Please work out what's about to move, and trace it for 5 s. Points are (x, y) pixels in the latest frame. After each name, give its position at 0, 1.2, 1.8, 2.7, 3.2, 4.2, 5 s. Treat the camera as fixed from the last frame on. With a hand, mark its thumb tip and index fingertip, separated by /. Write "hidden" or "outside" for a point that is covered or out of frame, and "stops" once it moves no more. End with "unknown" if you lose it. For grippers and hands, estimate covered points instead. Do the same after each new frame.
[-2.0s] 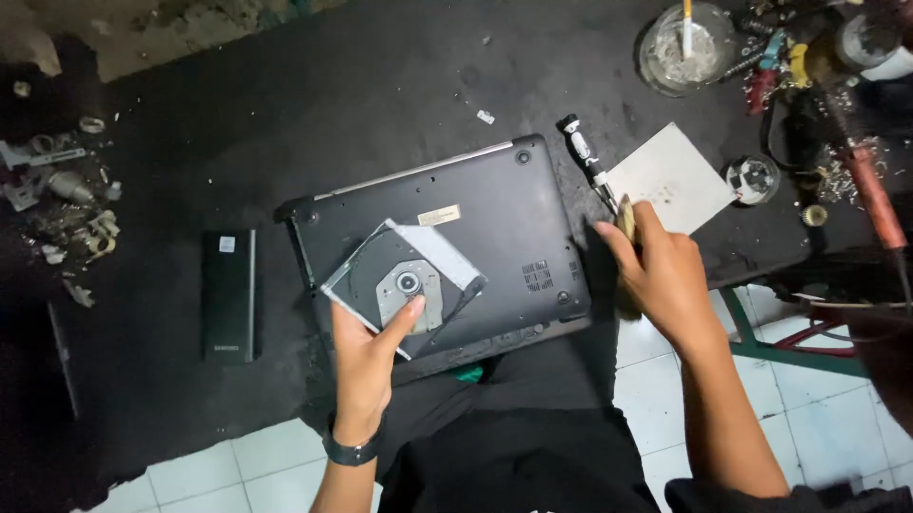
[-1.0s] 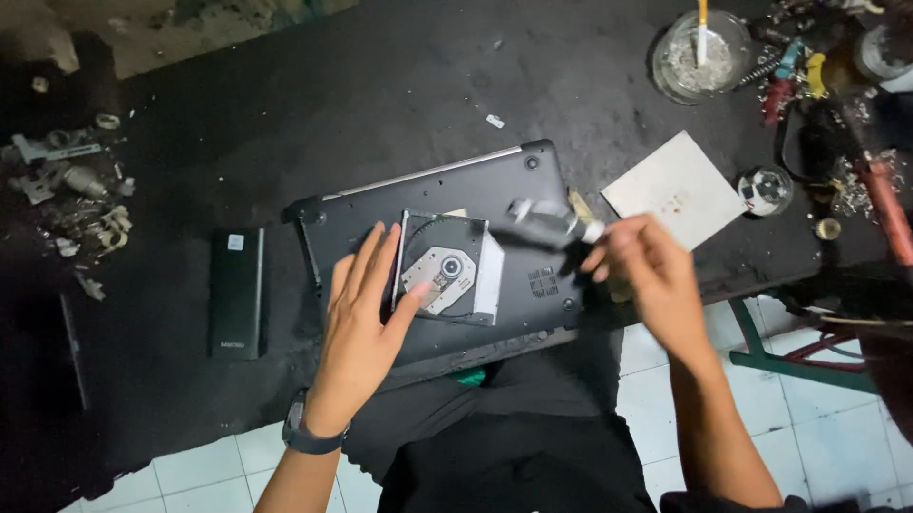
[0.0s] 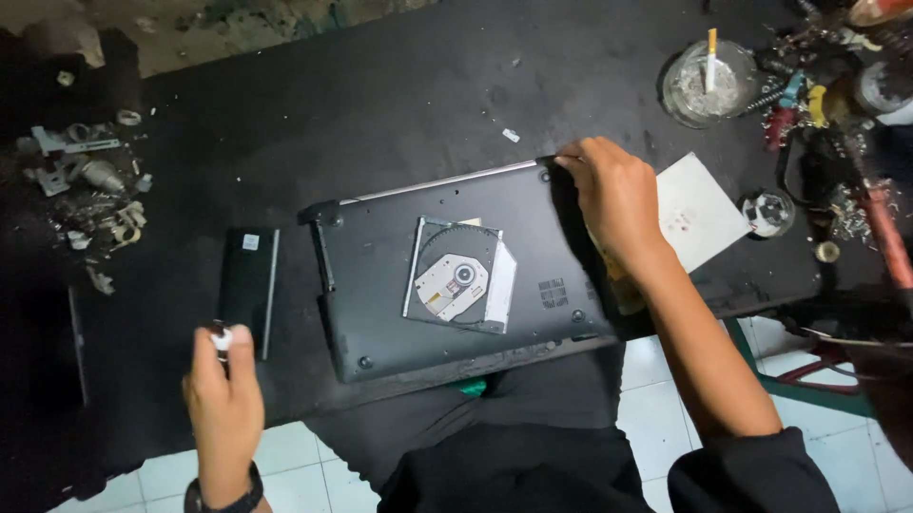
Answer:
black and white screwdriver: (221, 346) (170, 291) (377, 177) (389, 209) (405, 209) (405, 222) (404, 221)
dark sliding screwdriver bit case: (250, 291) (236, 275) (432, 189) (451, 214) (438, 235) (448, 227) (452, 224)
left hand: (239, 334)/(235, 355) (247, 287)/(187, 305) (436, 173)/(388, 191) (435, 230)/(396, 220) (448, 232)/(415, 221) (445, 247)/(415, 230) (442, 245)/(411, 230)
right hand: (569, 159)/(565, 161) (569, 172)/(577, 135) (475, 134)/(470, 123) (533, 116)/(518, 131) (509, 132)/(507, 127) (548, 107)/(556, 108) (582, 109)/(555, 102)

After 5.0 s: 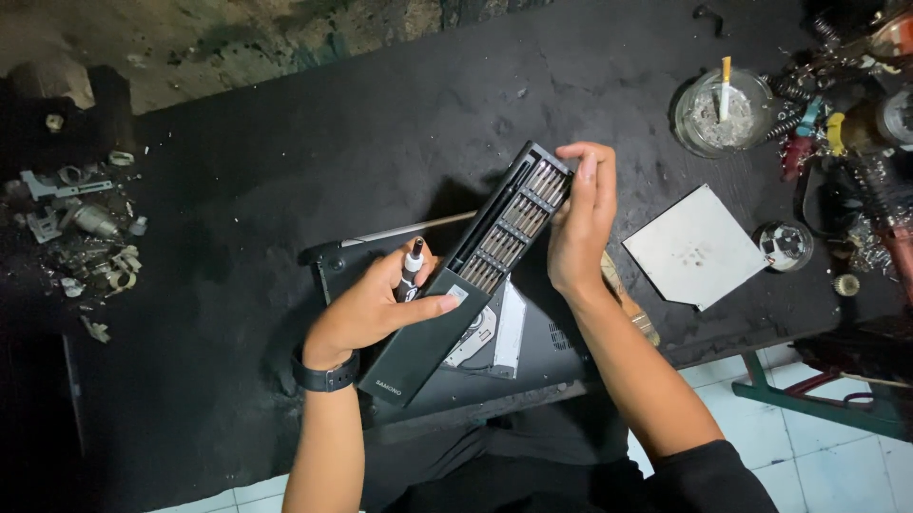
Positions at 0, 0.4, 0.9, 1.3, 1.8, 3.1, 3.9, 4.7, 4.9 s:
black and white screwdriver: (409, 274) (399, 262) (398, 256) (400, 257) (403, 258) (393, 258) (366, 241) (212, 292) (210, 283)
dark sliding screwdriver bit case: (461, 281) (462, 253) (457, 246) (456, 247) (458, 248) (455, 255) (420, 308) (282, 316) (252, 325)
left hand: (450, 300)/(417, 285) (447, 286)/(407, 277) (450, 276)/(411, 272) (446, 275)/(410, 273) (448, 276)/(411, 272) (447, 283)/(406, 274) (434, 254)/(381, 246) (269, 268)/(227, 304) (263, 274)/(217, 299)
right hand: (597, 160)/(567, 149) (554, 177)/(583, 150) (483, 214)/(482, 192) (482, 212)/(479, 196) (477, 215)/(481, 199) (570, 154)/(581, 160) (475, 229)/(443, 230) (481, 206)/(495, 208) (489, 202)/(483, 204)

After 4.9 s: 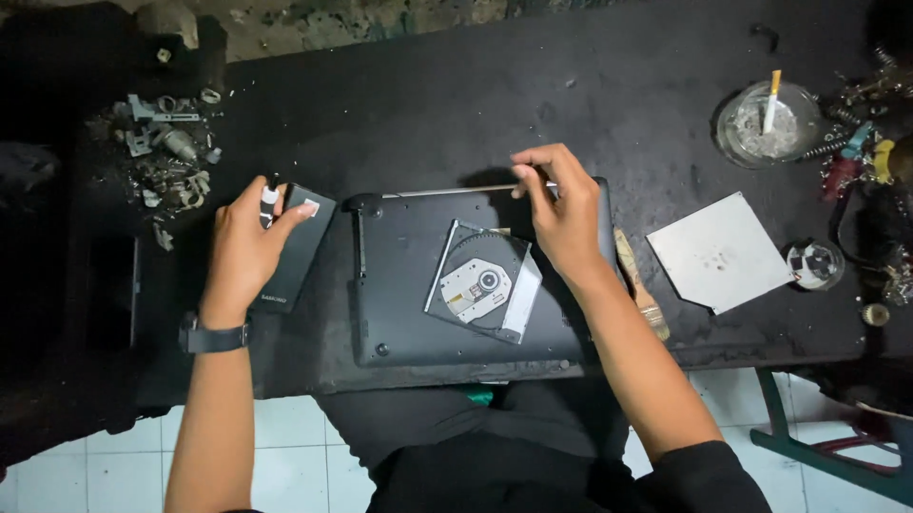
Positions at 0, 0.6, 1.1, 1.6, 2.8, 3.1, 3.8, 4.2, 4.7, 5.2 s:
black and white screwdriver: (268, 204) (315, 200) (430, 221) (435, 224) (461, 177) (540, 158) (514, 244) stops
left hand: (312, 205)/(271, 220) (350, 207)/(322, 212) (446, 230)/(449, 212) (450, 231)/(456, 214) (458, 282)/(436, 259) (470, 311)/(443, 257) (463, 293)/(453, 252) (463, 291)/(453, 251) (462, 290)/(456, 274) (461, 290)/(459, 274)
right hand: (522, 163)/(516, 164) (490, 189)/(480, 173) (479, 200)/(481, 197) (475, 209)/(475, 208) (489, 191)/(493, 175) (509, 172)/(518, 167) (482, 263)/(488, 259) stops

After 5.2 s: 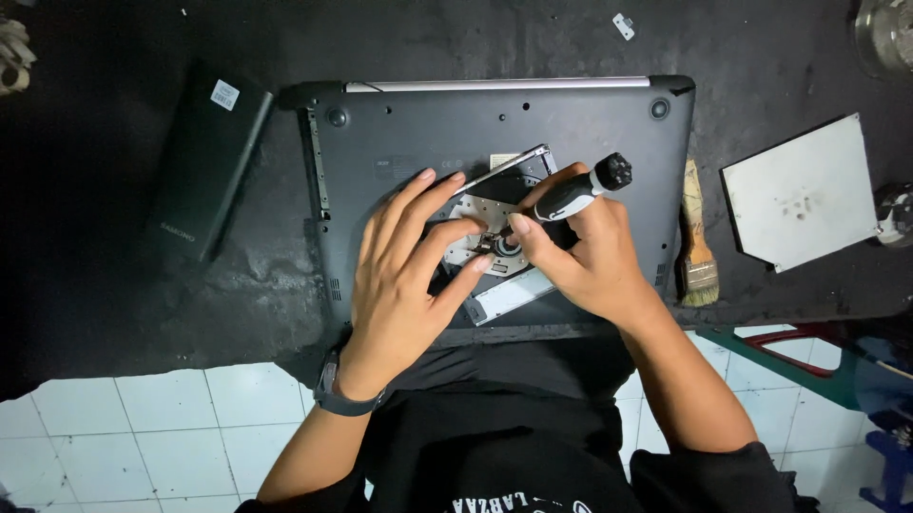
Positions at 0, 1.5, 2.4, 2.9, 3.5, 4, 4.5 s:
black and white screwdriver: (573, 194) (554, 251) (643, 219) (764, 214) (746, 208) (699, 208) (567, 236)
small metal screwdriver bit: hidden hidden (531, 211) (632, 165) (609, 171) hidden hidden
left hand: (483, 254)/(479, 230) (480, 256)/(468, 244) (480, 257)/(473, 252) (485, 254)/(472, 254) (485, 254)/(483, 246) (486, 253)/(485, 237) (485, 254)/(478, 229)
right hand: (518, 218)/(525, 216) (502, 243)/(519, 230) (575, 206)/(597, 201) (711, 181)/(728, 168) (683, 185)/(697, 176) (633, 195)/(638, 190) (511, 240)/(531, 223)

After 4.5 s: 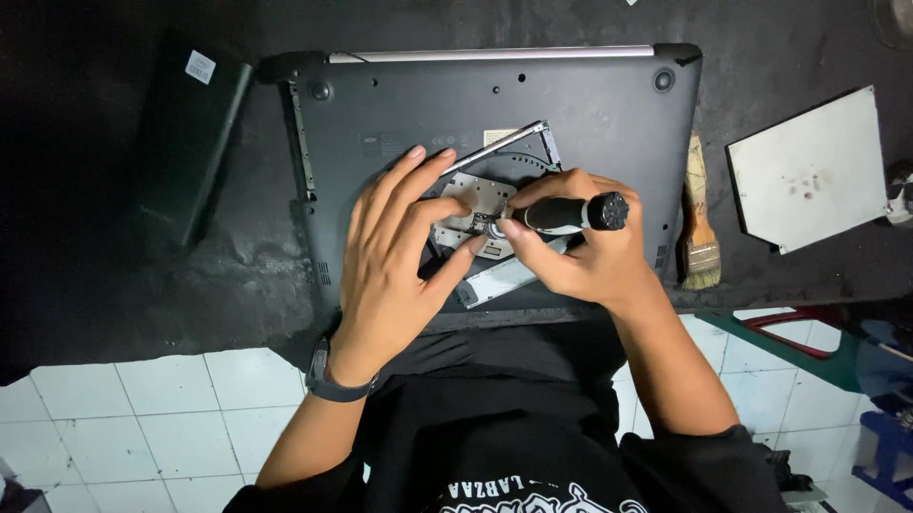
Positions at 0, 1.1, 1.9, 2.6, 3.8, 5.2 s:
black and white screwdriver: (562, 215) (565, 202) (562, 194) (565, 189) (575, 188) (594, 178)
left hand: (476, 235)/(468, 209) (474, 236)/(462, 217) (474, 238)/(462, 219) (475, 239)/(463, 219) (474, 236)/(464, 233) (474, 238)/(475, 223)
right hand: (503, 220)/(524, 202) (507, 210)/(521, 194) (507, 204)/(522, 199) (508, 202)/(519, 198) (516, 197)/(525, 200) (531, 185)/(547, 188)

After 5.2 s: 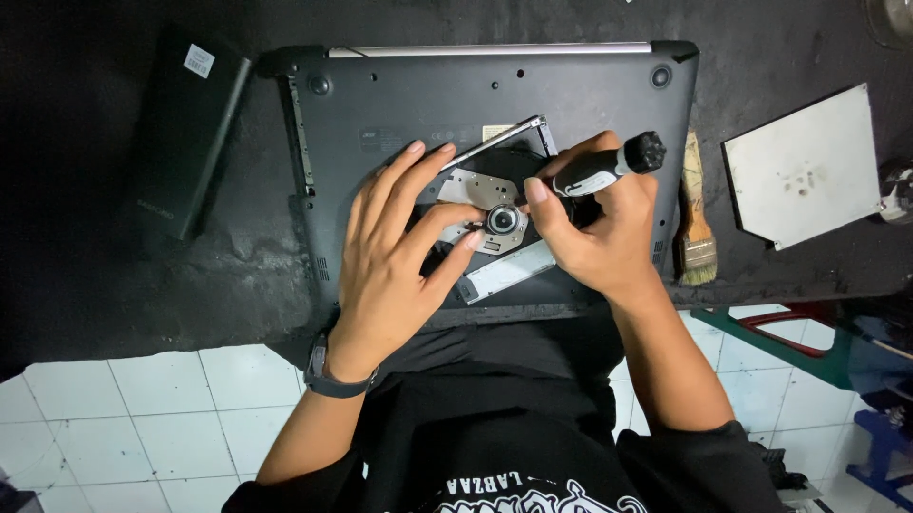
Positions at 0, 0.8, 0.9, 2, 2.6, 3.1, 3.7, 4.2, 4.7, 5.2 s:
black and white screwdriver: (593, 171) (602, 221) (601, 220) (601, 226) (605, 220) (600, 223) (611, 219) (605, 222) (601, 224) (598, 232)
left hand: (475, 231)/(475, 216) (501, 233)/(496, 162) (503, 232)/(495, 163) (499, 228)/(495, 159) (500, 226)/(495, 159) (500, 225)/(495, 159) (493, 227)/(492, 162) (503, 227)/(494, 169) stops
right hand: (531, 178)/(547, 181) (551, 221)/(551, 200) (550, 222)/(552, 200) (549, 224)/(549, 207) (549, 221)/(551, 206) (546, 222)/(549, 207) (554, 220)/(554, 209) (548, 222)/(551, 208) stops

